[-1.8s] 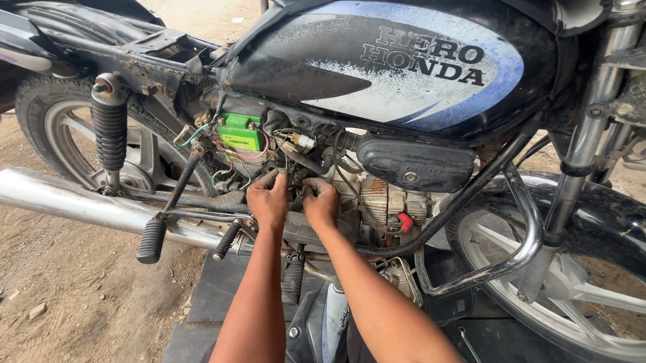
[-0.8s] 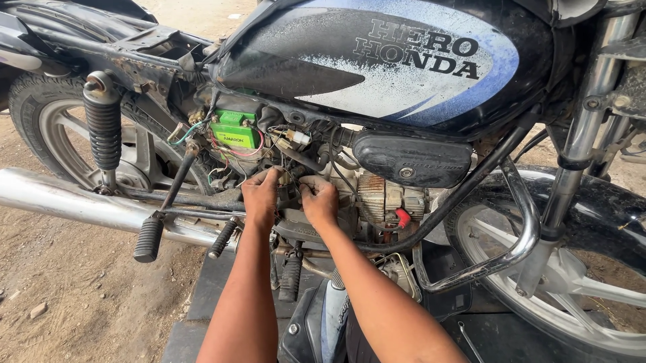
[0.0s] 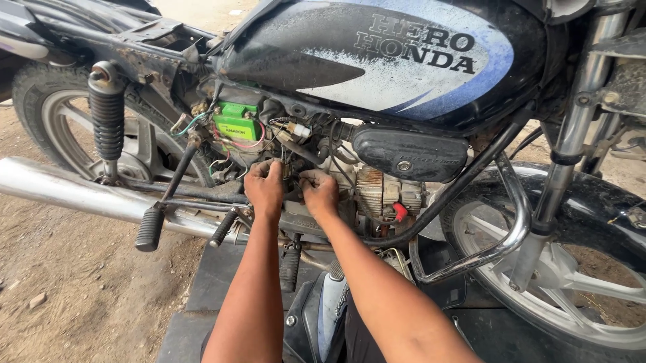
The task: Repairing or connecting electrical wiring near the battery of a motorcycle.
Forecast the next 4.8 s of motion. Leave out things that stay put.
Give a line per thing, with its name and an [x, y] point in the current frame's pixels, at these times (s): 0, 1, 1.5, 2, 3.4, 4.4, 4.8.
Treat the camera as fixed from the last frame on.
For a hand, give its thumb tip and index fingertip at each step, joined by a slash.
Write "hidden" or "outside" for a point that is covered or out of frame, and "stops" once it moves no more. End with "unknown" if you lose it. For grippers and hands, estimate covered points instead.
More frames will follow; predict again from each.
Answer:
small black electrical part with red wire: hidden hidden hidden hidden hidden [274, 260] [281, 240]
left hand: [277, 162]/[278, 160] [274, 160]/[284, 166] [273, 164]/[283, 166] [293, 186]/[283, 161] [299, 185]/[279, 160] [256, 246]/[273, 242] [271, 241]/[281, 226]

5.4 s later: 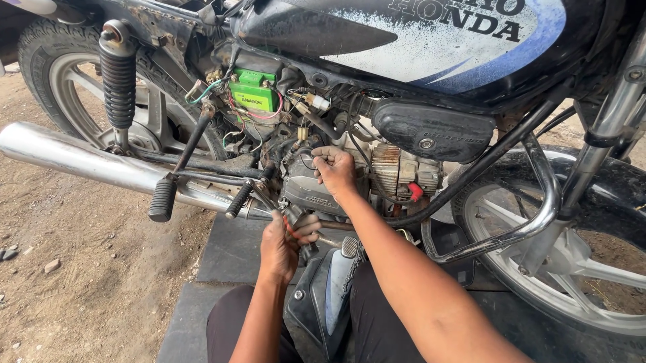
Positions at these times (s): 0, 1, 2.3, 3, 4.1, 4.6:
small black electrical part with red wire: [291, 219] [312, 159] [316, 161] [323, 159] stops
left hand: [273, 212]/[300, 212] [303, 150]/[308, 139] [308, 159]/[316, 152] [315, 161]/[318, 152] [316, 167]/[315, 151] [311, 168]/[309, 148]
right hand: [315, 159]/[312, 155] [335, 150]/[332, 146] [323, 158]/[321, 148] [332, 151]/[323, 153] [324, 162]/[322, 151] [328, 158]/[326, 150]

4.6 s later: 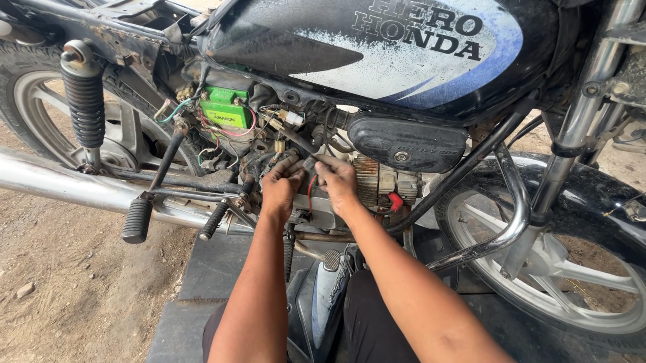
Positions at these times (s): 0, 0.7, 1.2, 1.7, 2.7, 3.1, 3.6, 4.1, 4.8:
small black electrical part with red wire: [310, 168] [333, 179] [331, 180] [328, 176] [330, 183] [339, 202] stops
beige wiring connector with wires: [280, 146] [280, 146] [280, 146] [280, 146] [280, 146] [280, 146] [280, 146] [279, 143] [272, 158]
left hand: [298, 176]/[296, 156] [299, 176]/[299, 159] [324, 182]/[323, 164] [325, 179]/[320, 162] [326, 185]/[319, 164] [300, 174]/[303, 167] [280, 155]/[283, 158] [290, 145]/[280, 146] [278, 155]/[282, 151]
right hand: [314, 165]/[313, 158] [327, 170]/[325, 164] [332, 172]/[326, 163] [359, 182]/[355, 172] [353, 186]/[355, 182] [327, 172]/[325, 169] [314, 178]/[311, 178] [315, 186]/[313, 185] [315, 184]/[314, 185]

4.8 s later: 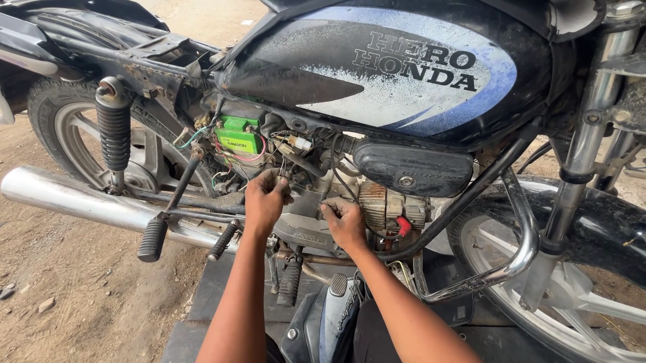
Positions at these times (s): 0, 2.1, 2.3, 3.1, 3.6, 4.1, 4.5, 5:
green-handled wire cutters: hidden [422, 254] [437, 316] [290, 200] [289, 204] [291, 197] [291, 198] [297, 195]
beige wiring connector with wires: [280, 179] hidden hidden [262, 180] [262, 188] stops
right hand: [321, 205]/[321, 206] [412, 277]/[417, 269] [417, 318]/[426, 322] [275, 213]/[277, 201] [292, 217]/[298, 203] [293, 212]/[289, 187] [296, 206]/[286, 180] [301, 209]/[287, 185]

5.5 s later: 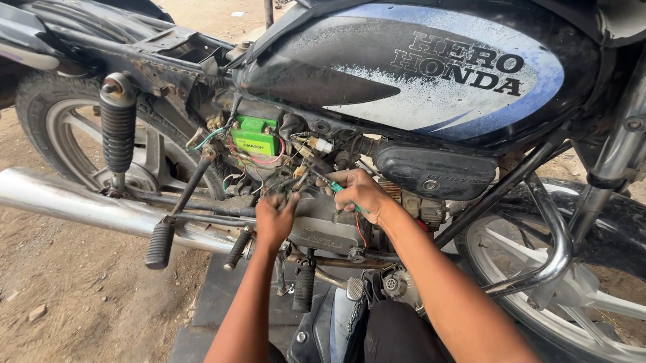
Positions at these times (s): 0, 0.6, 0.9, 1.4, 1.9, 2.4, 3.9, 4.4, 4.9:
green-handled wire cutters: [334, 187] [336, 187] [341, 185] [335, 188] [334, 191] [333, 191] [323, 188] [321, 180] [323, 176]
left hand: [296, 194]/[282, 214] [303, 174]/[313, 174] [321, 171]/[316, 187] [318, 168]/[315, 187] [315, 167]/[313, 186] [315, 165]/[309, 187] [307, 178]/[304, 188] [311, 171]/[302, 185] [317, 175]/[306, 188]
right hand: [339, 200]/[319, 184] [342, 201]/[329, 176] [346, 201]/[332, 178] [344, 203]/[322, 192] [339, 204]/[322, 194] [335, 205]/[327, 198] [338, 196]/[319, 170] [332, 187]/[329, 176] [332, 188]/[325, 177]

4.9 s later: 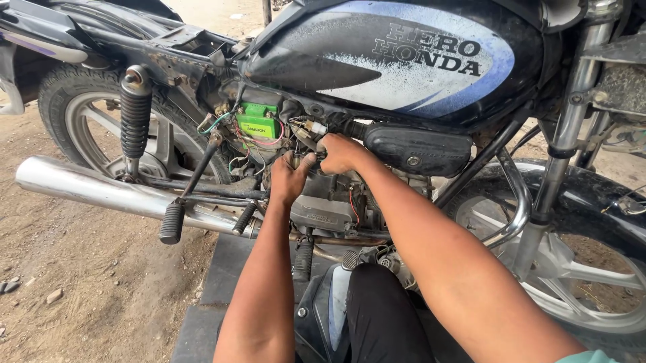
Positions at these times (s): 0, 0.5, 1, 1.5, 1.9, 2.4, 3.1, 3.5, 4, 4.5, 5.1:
green-handled wire cutters: [320, 156] [323, 157] [322, 156] [321, 158] [326, 160] [318, 188] [316, 193] [317, 208] [307, 203] [312, 203] [325, 191]
left hand: [315, 155]/[304, 167] [302, 152]/[304, 166] [313, 154]/[298, 166] [311, 150]/[293, 164] [314, 151]/[301, 164] [297, 146]/[306, 149] [299, 146]/[302, 148] [300, 148]/[300, 149] [293, 149]/[297, 149] [296, 147]/[299, 151] [293, 153]/[297, 150]
right hand: [328, 167]/[322, 157] [332, 170]/[321, 160] [332, 171]/[319, 160] [329, 172]/[318, 164] [325, 173]/[315, 163] [303, 170]/[309, 165] [303, 160]/[303, 169] [299, 175]/[312, 156] [309, 162]/[309, 161] [307, 159]/[302, 168] [347, 155]/[325, 166]

